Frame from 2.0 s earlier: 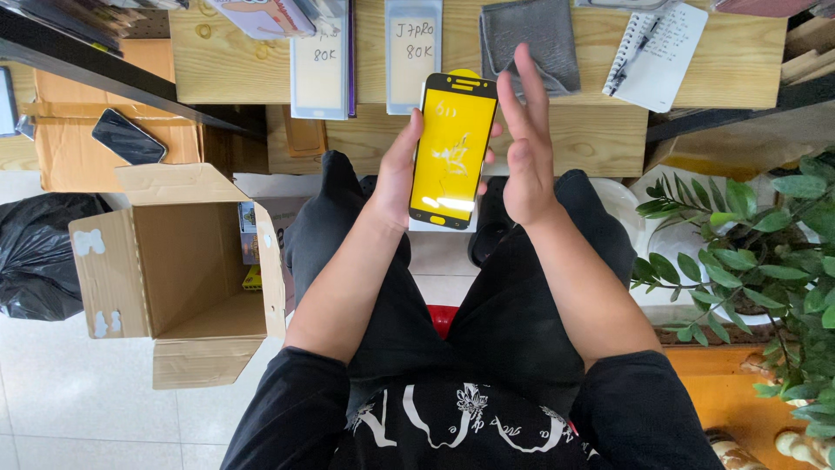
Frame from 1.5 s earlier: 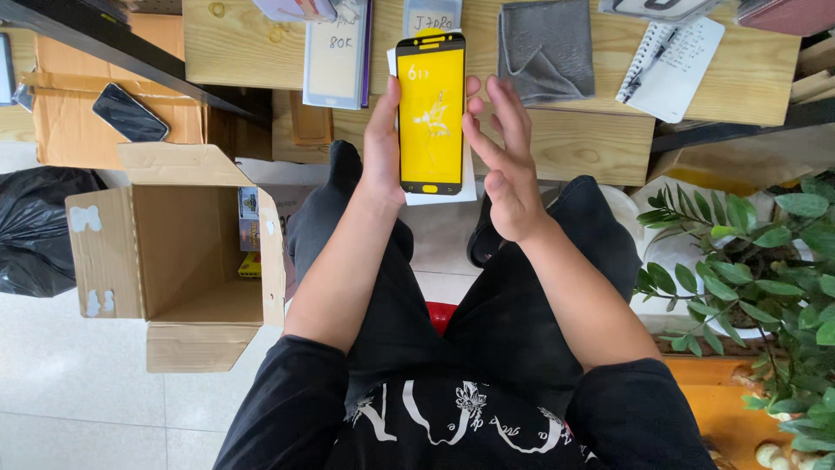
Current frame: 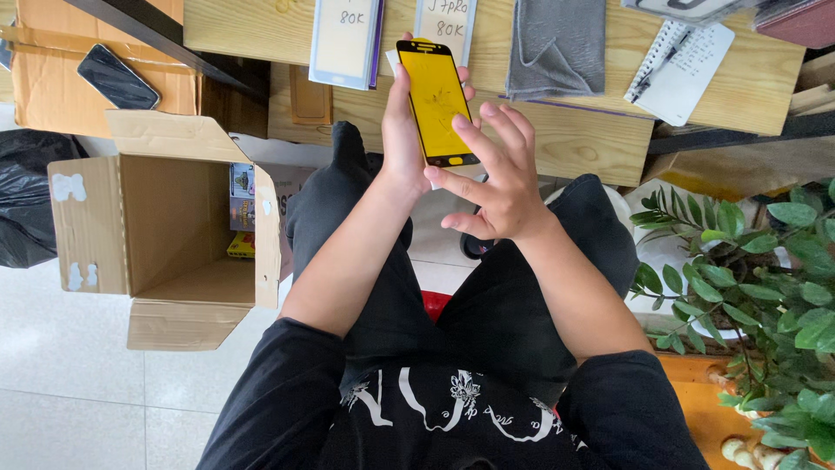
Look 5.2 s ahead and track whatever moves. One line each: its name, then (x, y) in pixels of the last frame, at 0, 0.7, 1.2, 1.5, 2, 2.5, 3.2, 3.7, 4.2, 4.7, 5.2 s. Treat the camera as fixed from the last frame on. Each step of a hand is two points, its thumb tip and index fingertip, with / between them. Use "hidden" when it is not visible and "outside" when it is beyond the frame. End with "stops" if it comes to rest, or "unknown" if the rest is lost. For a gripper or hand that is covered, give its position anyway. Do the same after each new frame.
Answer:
yellow screen protector with black border: (437, 103) (503, 147) (530, 139) (535, 128) (565, 127) (557, 117) (553, 109) (543, 110) (536, 108) (563, 96) (506, 64)
white sleeve marked J7 Pro 80K: (395, 68) (482, 155) (509, 135) (507, 133) (430, 102) (446, 112) (448, 112) (456, 119) (453, 114) (450, 116) (481, 100)
left hand: (396, 66)/(448, 59) (492, 137)/(510, 64) (530, 193)/(511, 66) (532, 189)/(507, 70) (443, 78)/(426, 24) (437, 81)/(447, 37) (438, 78)/(449, 37) (446, 85)/(462, 42) (439, 83)/(456, 38) (434, 84)/(450, 40) (478, 110)/(494, 50)
right hand: (449, 227)/(426, 172) (540, 193)/(491, 130) (589, 159)/(542, 92) (524, 161)/(526, 77) (641, 102)/(555, 59) (628, 88)/(542, 63) (618, 81)/(537, 57) (609, 79)/(529, 58) (601, 69)/(522, 49) (648, 54)/(568, 10) (480, 95)/(541, 17)

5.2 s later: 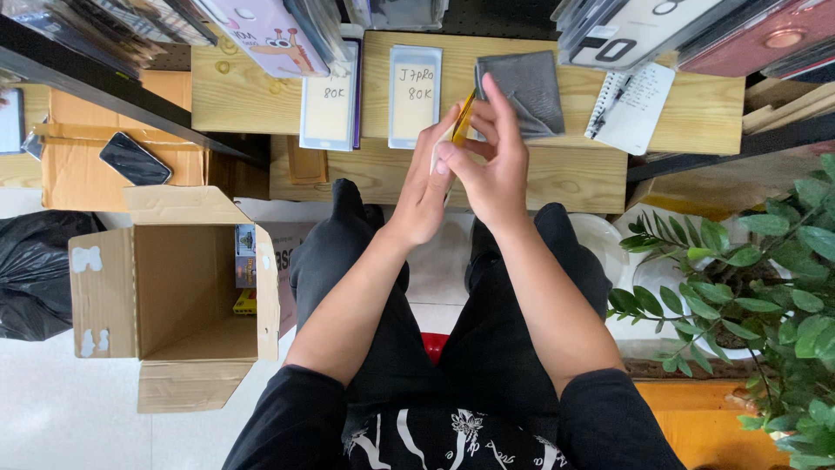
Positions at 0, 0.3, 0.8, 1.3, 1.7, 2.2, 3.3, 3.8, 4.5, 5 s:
yellow screen protector with black border: (462, 120) (450, 161) (416, 147) (450, 175) (416, 150) (424, 156) (488, 188) (578, 138) (513, 141) hidden
white sleeve marked J7 Pro 80K: (444, 151) (442, 235) (406, 229) (423, 244) (400, 231) (409, 235) (444, 228) (454, 220) (474, 220) (446, 189)
left hand: (441, 160)/(451, 109) (428, 151)/(462, 134) (374, 123)/(436, 114) (427, 155)/(469, 160) (385, 131)/(441, 125) (381, 129)/(437, 133) (448, 158)/(494, 185) (471, 192)/(467, 200) (480, 189)/(489, 188) (447, 146)/(450, 159)
right hand: (445, 147)/(487, 80) (472, 136)/(486, 95) (422, 246)/(396, 190) (451, 187)/(452, 115) (408, 246)/(390, 185) (439, 232)/(412, 177) (556, 181)/(493, 107) (674, 105)/(608, 60) (591, 106)/(541, 87) (487, 141)/(445, 136)

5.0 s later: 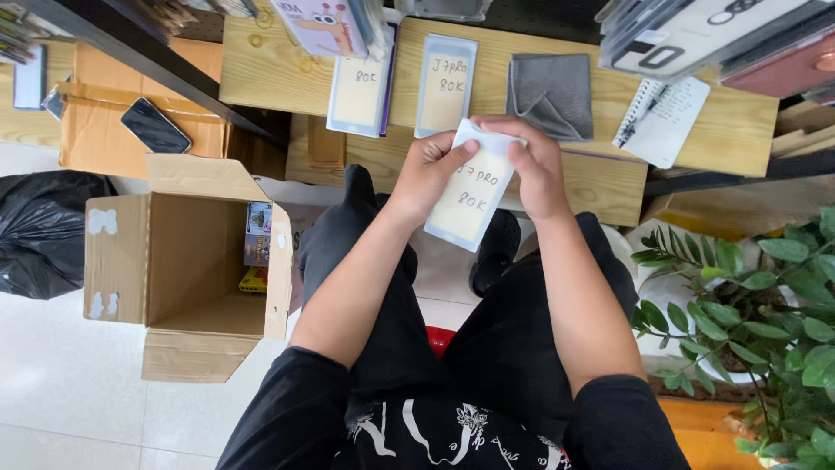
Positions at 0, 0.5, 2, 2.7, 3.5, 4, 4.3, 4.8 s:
white sleeve marked J7 Pro 80K: (472, 185) (472, 147) (496, 157) (496, 129) (362, 89) (365, 79) (361, 86) (361, 86)
left hand: (478, 143)/(479, 157) (465, 156)/(462, 133) (476, 164)/(452, 151) (465, 145)/(459, 132) (352, 74)/(326, 62) (382, 94)/(343, 73) (399, 110)/(369, 79) (439, 162)/(431, 140)
right hand: (521, 141)/(477, 132) (476, 161)/(475, 167) (525, 160)/(548, 151) (513, 152)/(526, 139) (482, 151)/(481, 151) (454, 150)/(458, 148) (442, 125)/(464, 135) (462, 131)/(470, 133)

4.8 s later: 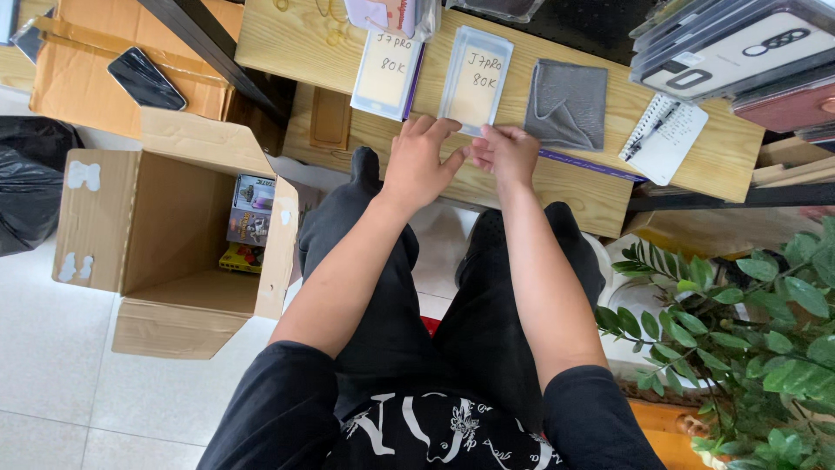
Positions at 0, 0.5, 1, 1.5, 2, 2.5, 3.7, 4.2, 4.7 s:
white sleeve marked J7 Pro 80K: (475, 81) (514, 118) (497, 174) (483, 170) (486, 170) (491, 242) outside outside outside
yellow screen protector with black border: hidden hidden hidden hidden (488, 105) (497, 144) (507, 422) (594, 329) (484, 370)
left hand: (464, 153)/(458, 131) (463, 131)/(454, 117) (469, 123)/(532, 141) (445, 115)/(520, 137) (447, 119)/(521, 146) (441, 169)/(534, 204) (442, 345)/(539, 404) (470, 402)/(542, 412) (443, 350)/(525, 361)
right hand: (480, 126)/(487, 130) (515, 162)/(527, 154) (489, 219)/(493, 207) (461, 223)/(460, 213) (464, 222)/(465, 213) (469, 264)/(463, 269) (588, 449)/(484, 341) (737, 295)/(646, 249) (552, 302)/(492, 278)

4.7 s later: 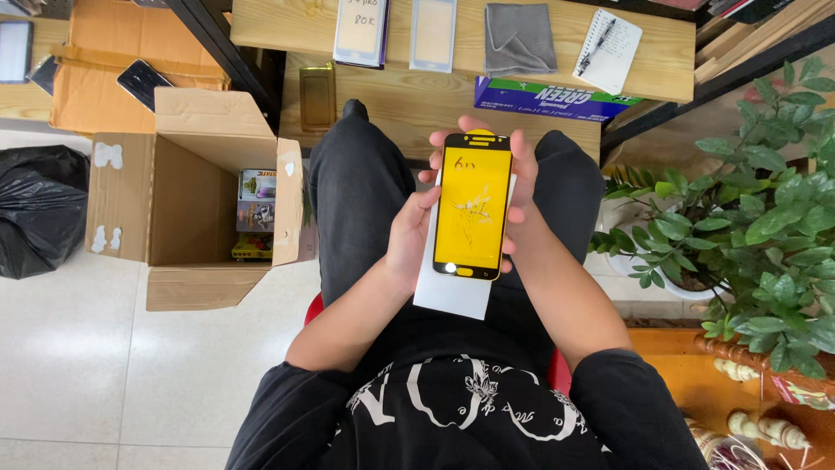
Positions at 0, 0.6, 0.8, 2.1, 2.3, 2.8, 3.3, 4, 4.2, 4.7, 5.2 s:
white sleeve marked J7 Pro 80K: (451, 292) (442, 279) (443, 279) (425, 266) (413, 263) (426, 259) (410, 267) (428, 285) (440, 292) (422, 287) (445, 298)
yellow screen protector with black border: (472, 205) (462, 207) (460, 205) (447, 189) (436, 182) (420, 176) (414, 178) (451, 201) (460, 211) (452, 205) (472, 230)
left hand: (433, 184)/(504, 186) (428, 171)/(495, 171) (427, 174)/(491, 172) (409, 155)/(472, 155) (394, 147)/(459, 146) (376, 153)/(445, 137) (370, 159)/(436, 134) (404, 175)/(477, 163) (421, 184)/(489, 190) (404, 171)/(485, 171) (438, 192)/(501, 204)
right hand: (517, 134)/(463, 119) (539, 182)/(504, 126) (501, 210)/(488, 139) (439, 274)/(425, 209) (431, 304)/(411, 249) (458, 277)/(453, 218) (429, 312)/(410, 252) (448, 307)/(417, 248) (478, 276)/(443, 207) (454, 324)/(418, 263) (474, 262)/(445, 180)

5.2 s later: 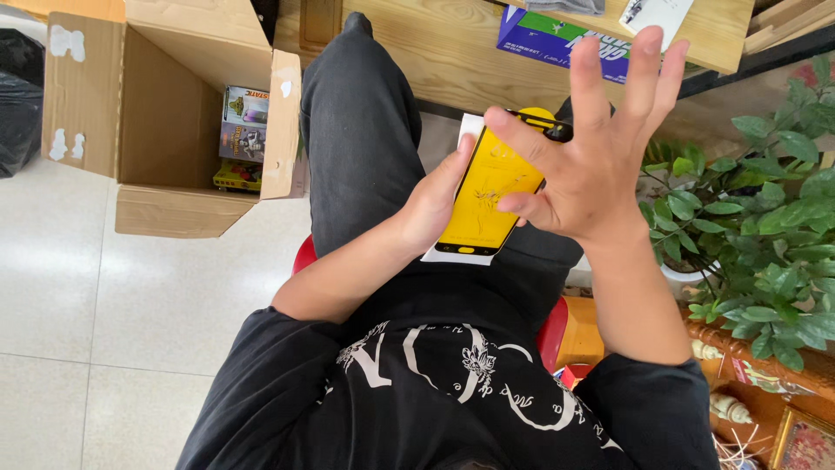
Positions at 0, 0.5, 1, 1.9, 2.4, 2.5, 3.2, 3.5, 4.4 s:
white sleeve marked J7 Pro 80K: (455, 257) (452, 249) (450, 249) (445, 232) (439, 209) (437, 206) stops
yellow screen protector with black border: (496, 185) (482, 173) (484, 169) (468, 146) (439, 115) (436, 112) (434, 121) (433, 123) (431, 129)
left hand: (466, 136)/(532, 160) (458, 135)/(510, 151) (444, 124)/(523, 134) (429, 90)/(491, 95) (394, 68)/(470, 69) (388, 66)/(462, 60) (387, 69)/(422, 28) (382, 68)/(444, 48) (389, 80)/(413, 61)
right hand: (498, 222)/(481, 122) (473, 199)/(485, 98) (527, 186)/(557, 88) (515, 223)/(517, 117) (492, 243)/(482, 166) (490, 251)/(480, 174) (479, 249)/(476, 190) (471, 256)/(470, 197) (471, 247)/(464, 191)

